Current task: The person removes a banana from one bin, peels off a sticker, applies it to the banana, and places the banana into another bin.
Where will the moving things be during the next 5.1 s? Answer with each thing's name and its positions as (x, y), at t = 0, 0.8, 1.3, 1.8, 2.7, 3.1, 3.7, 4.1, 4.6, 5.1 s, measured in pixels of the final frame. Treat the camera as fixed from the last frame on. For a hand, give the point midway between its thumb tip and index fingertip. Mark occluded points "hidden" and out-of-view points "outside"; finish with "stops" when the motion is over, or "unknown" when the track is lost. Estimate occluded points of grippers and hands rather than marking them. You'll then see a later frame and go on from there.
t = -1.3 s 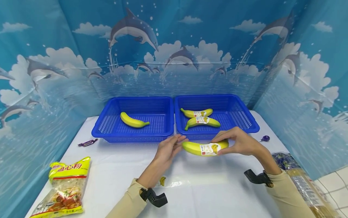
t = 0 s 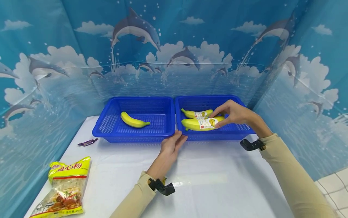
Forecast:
left hand: (185, 132) (185, 132) (185, 132) (185, 132) (185, 133) (185, 133) (184, 134) (180, 136) (164, 140) (142, 136)
right hand: (217, 123) (215, 117) (213, 119) (212, 122) (213, 125) (212, 123) (209, 119) (206, 116) (198, 119) (184, 125)

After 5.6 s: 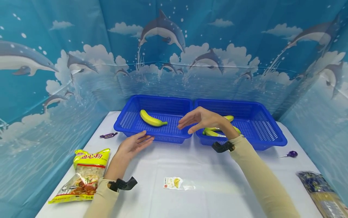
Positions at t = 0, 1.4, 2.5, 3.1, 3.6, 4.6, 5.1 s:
left hand: (150, 133) (118, 123) (121, 126) stops
right hand: (189, 128) (170, 118) (162, 117) (162, 121) (165, 124) (167, 119) (170, 114)

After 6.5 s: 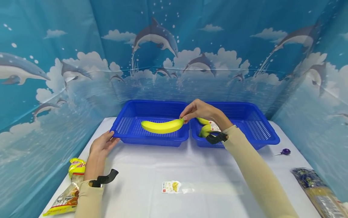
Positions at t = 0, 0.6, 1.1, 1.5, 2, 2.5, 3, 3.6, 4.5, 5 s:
yellow banana: (163, 128) (174, 144) (183, 154) (188, 160) (194, 166) (193, 169) (192, 172) (192, 173) (192, 170) (191, 170)
white banana-print sticker: (171, 187) (171, 187) (171, 187) (171, 187) (171, 187) (171, 187) (171, 187) (171, 187) (172, 188) (181, 190)
left hand: (118, 132) (119, 131) (118, 131) (118, 131) (120, 133) (143, 149) (161, 167) (172, 183) (173, 188) (183, 186)
right hand: (187, 118) (199, 132) (208, 141) (215, 148) (219, 154) (218, 158) (216, 159) (215, 160) stops

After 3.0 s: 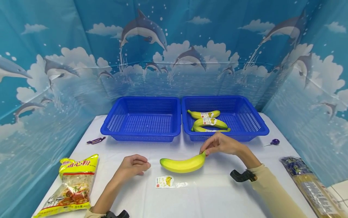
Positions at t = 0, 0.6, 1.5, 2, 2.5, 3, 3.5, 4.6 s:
white banana-print sticker: (165, 182) (165, 182) (166, 183) (174, 184) (183, 183) (185, 180) (186, 181) (188, 180)
clear sticker backing strip: (194, 180) (194, 180) (194, 179) (198, 181) (206, 178) (207, 180) (207, 177) (205, 170)
left hand: (154, 164) (165, 179) (166, 184) (175, 181) (184, 178) (186, 174) (187, 176) (188, 177)
right hand: (208, 153) (207, 153) (207, 154) (205, 154) (195, 164) (189, 178) stops

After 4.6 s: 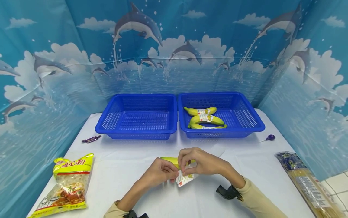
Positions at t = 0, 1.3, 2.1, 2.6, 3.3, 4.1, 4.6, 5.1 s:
white banana-print sticker: (185, 178) (185, 171) (183, 162) (183, 163) (183, 162) (182, 163) stops
clear sticker backing strip: (201, 168) (199, 190) (190, 190) stops
left hand: (184, 174) (177, 185) (163, 182) (179, 159) (179, 158) (178, 160) (181, 162) (182, 163)
right hand: (188, 175) (189, 168) (186, 158) (186, 159) (190, 156) (187, 161) (188, 163) (189, 163)

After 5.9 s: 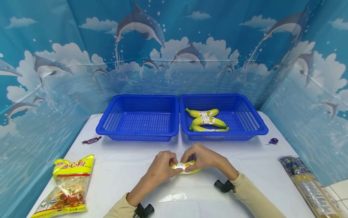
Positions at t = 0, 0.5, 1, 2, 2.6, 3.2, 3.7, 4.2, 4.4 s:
yellow banana: (183, 168) (183, 167) (184, 168) (191, 171) (196, 172) (208, 158) (211, 145) (212, 125) (212, 120)
white banana-print sticker: (183, 167) (184, 167) (184, 168) (188, 171) (194, 172) (205, 157) (208, 143) (210, 122) (210, 117)
left hand: (184, 169) (182, 169) (179, 168) (187, 167) (193, 168) (188, 150) (188, 142) (190, 137) (190, 135)
right hand: (188, 169) (190, 169) (192, 170) (190, 167) (196, 167) (208, 152) (213, 138) (216, 118) (216, 113)

